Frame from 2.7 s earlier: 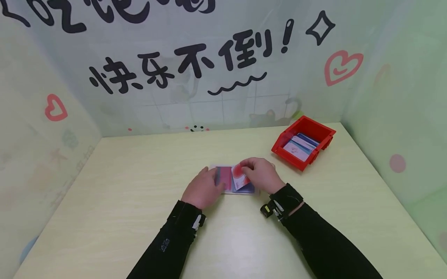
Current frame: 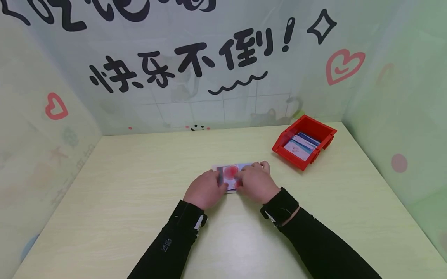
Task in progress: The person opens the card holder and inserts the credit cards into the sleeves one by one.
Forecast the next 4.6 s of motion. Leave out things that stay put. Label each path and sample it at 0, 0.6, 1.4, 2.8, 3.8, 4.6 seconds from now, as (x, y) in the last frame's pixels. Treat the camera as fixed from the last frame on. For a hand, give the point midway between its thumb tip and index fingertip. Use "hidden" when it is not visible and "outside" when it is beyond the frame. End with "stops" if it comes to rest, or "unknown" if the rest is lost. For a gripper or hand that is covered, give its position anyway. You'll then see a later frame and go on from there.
left hand: (220, 185) (221, 184) (223, 180) (223, 168) (224, 171) (226, 173)
right hand: (233, 185) (231, 186) (227, 191) (289, 146) (294, 154) (293, 151)

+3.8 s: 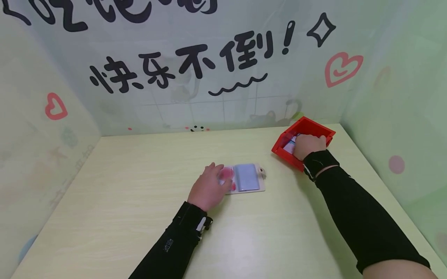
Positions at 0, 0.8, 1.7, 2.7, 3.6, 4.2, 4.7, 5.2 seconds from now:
lilac patterned card with magnetic stripe: (290, 147) (290, 147) (272, 155) (232, 173) (232, 175) (235, 175) stops
right hand: (293, 155) (293, 152) (270, 150) (248, 163) (249, 169) (249, 171) (250, 173) (249, 175)

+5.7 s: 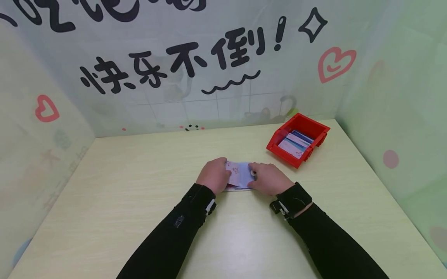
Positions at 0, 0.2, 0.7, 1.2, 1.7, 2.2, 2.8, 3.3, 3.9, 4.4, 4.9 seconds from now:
lilac patterned card with magnetic stripe: (232, 174) (232, 173) (237, 174) (242, 175) (245, 177) (248, 177) stops
left hand: (226, 165) (226, 166) (229, 170) (233, 171) (235, 174) (246, 180) (244, 177) stops
right hand: (244, 174) (245, 174) (246, 173) (247, 173) (249, 171) (251, 168) (250, 168) (250, 169) (250, 169) (250, 167) (248, 165)

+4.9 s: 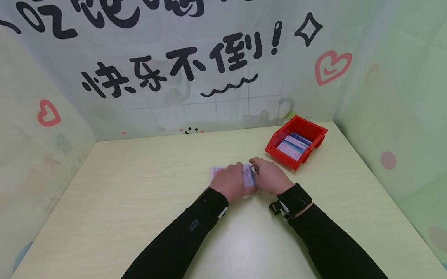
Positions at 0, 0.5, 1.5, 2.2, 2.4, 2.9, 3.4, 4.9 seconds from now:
lilac patterned card with magnetic stripe: (247, 176) (244, 172) (224, 177) (222, 179) stops
left hand: (244, 178) (241, 172) (218, 171) (214, 177) (214, 176) (214, 170) (212, 171) unknown
right hand: (247, 167) (247, 166) (247, 170) (247, 171) (247, 171) (256, 159) (282, 147) unknown

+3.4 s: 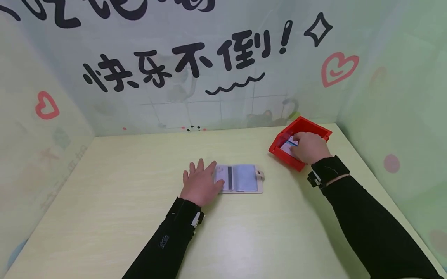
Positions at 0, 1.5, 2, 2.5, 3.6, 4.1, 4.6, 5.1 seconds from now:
pale pink patterned card: (288, 148) (288, 148) (288, 147) (287, 145) (291, 141) (276, 149) (245, 167) (239, 176)

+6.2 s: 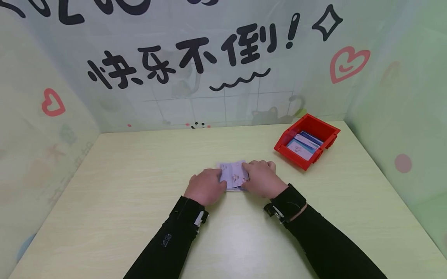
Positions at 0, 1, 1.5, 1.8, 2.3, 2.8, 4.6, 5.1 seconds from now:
pale pink patterned card: (238, 174) (235, 176) (233, 179) (231, 180) stops
right hand: (238, 174) (239, 184) (236, 185) (232, 188) (228, 196) (249, 165) unknown

